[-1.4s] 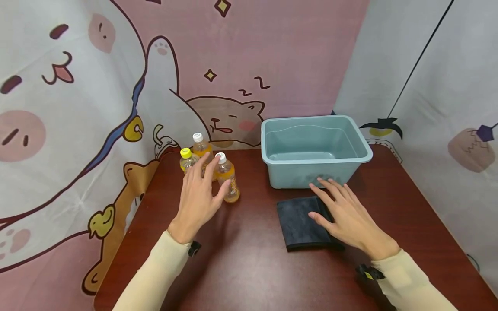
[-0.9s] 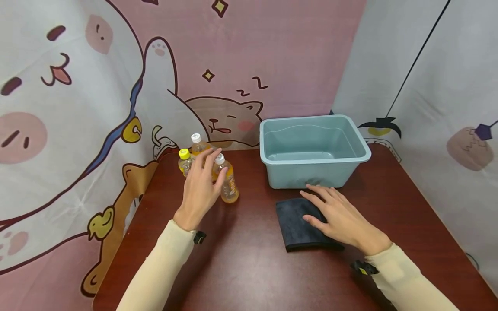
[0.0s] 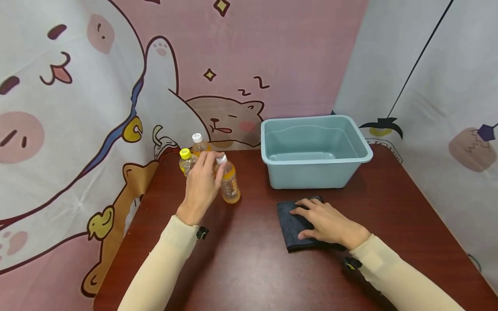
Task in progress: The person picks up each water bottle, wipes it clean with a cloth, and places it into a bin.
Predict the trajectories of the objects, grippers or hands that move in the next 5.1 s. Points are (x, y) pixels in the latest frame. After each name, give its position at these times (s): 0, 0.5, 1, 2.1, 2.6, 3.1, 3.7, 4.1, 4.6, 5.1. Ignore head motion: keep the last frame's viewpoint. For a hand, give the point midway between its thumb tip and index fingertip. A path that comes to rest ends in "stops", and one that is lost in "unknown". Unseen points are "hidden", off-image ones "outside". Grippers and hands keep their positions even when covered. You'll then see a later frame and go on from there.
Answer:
white-capped bottle with orange label: (227, 181) (228, 181) (228, 181) (248, 193) (258, 202) stops
dark gray cloth: (307, 224) (305, 224) (302, 220) (296, 205) (284, 197) (277, 198) (274, 202) (278, 206) (283, 219) (288, 213)
left hand: (229, 160) (229, 160) (229, 160) (252, 175) (265, 184) stops
right hand: (299, 225) (300, 224) (303, 214) (302, 200) (290, 193) (279, 193) (277, 194) (279, 197) (281, 207) (285, 201)

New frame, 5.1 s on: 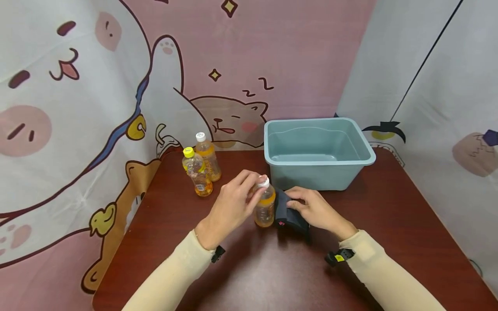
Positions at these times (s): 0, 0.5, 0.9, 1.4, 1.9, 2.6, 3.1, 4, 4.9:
dark gray cloth: (290, 213) (284, 205) (277, 204) (286, 215) (290, 225) (287, 220) (287, 213) (284, 206) (289, 222)
right hand: (288, 201) (283, 192) (277, 190) (282, 201) (280, 214) (282, 206) (282, 197) (281, 192) (282, 208)

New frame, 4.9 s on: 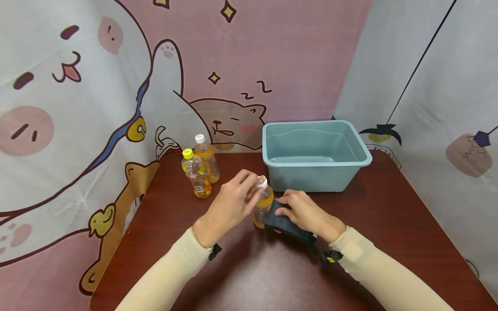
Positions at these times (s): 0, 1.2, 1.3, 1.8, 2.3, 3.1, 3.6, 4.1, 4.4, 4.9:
dark gray cloth: (286, 222) (286, 224) (286, 223) (284, 211) (281, 206) (295, 204) (295, 206) (283, 202) (282, 205) (286, 211)
right hand: (280, 208) (280, 209) (281, 207) (281, 194) (278, 191) (294, 188) (293, 191) (280, 188) (276, 191) (280, 196)

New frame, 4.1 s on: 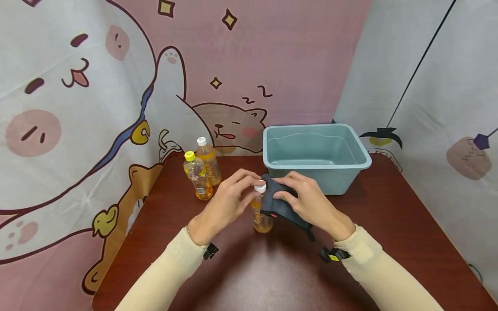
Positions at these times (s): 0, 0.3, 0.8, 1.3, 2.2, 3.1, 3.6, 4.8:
dark gray cloth: (282, 203) (281, 206) (285, 212) (289, 225) (289, 227) (285, 215) (280, 207) (289, 222)
right hand: (279, 190) (275, 192) (280, 198) (280, 212) (280, 214) (281, 199) (275, 192) (280, 210)

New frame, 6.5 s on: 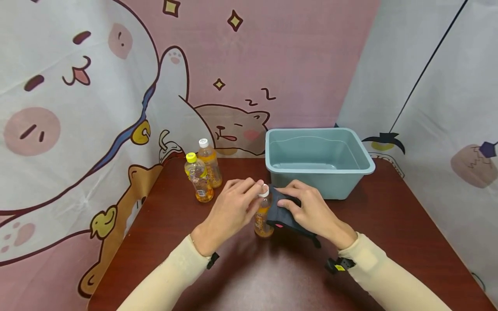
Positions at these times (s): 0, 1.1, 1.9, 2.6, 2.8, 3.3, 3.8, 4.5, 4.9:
dark gray cloth: (288, 213) (291, 221) (293, 236) (292, 231) (289, 226) (286, 217) (286, 214) (294, 211) (288, 211)
right hand: (281, 198) (284, 206) (283, 222) (283, 215) (283, 209) (282, 199) (283, 198) (291, 197) (281, 195)

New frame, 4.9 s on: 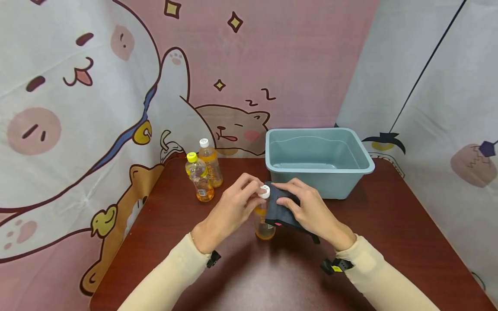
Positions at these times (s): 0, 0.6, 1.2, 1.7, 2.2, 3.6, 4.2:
dark gray cloth: (287, 210) (289, 214) (292, 233) (290, 234) (287, 225) (284, 214) (286, 225)
right hand: (280, 195) (282, 200) (282, 221) (281, 220) (282, 209) (280, 200) (280, 212)

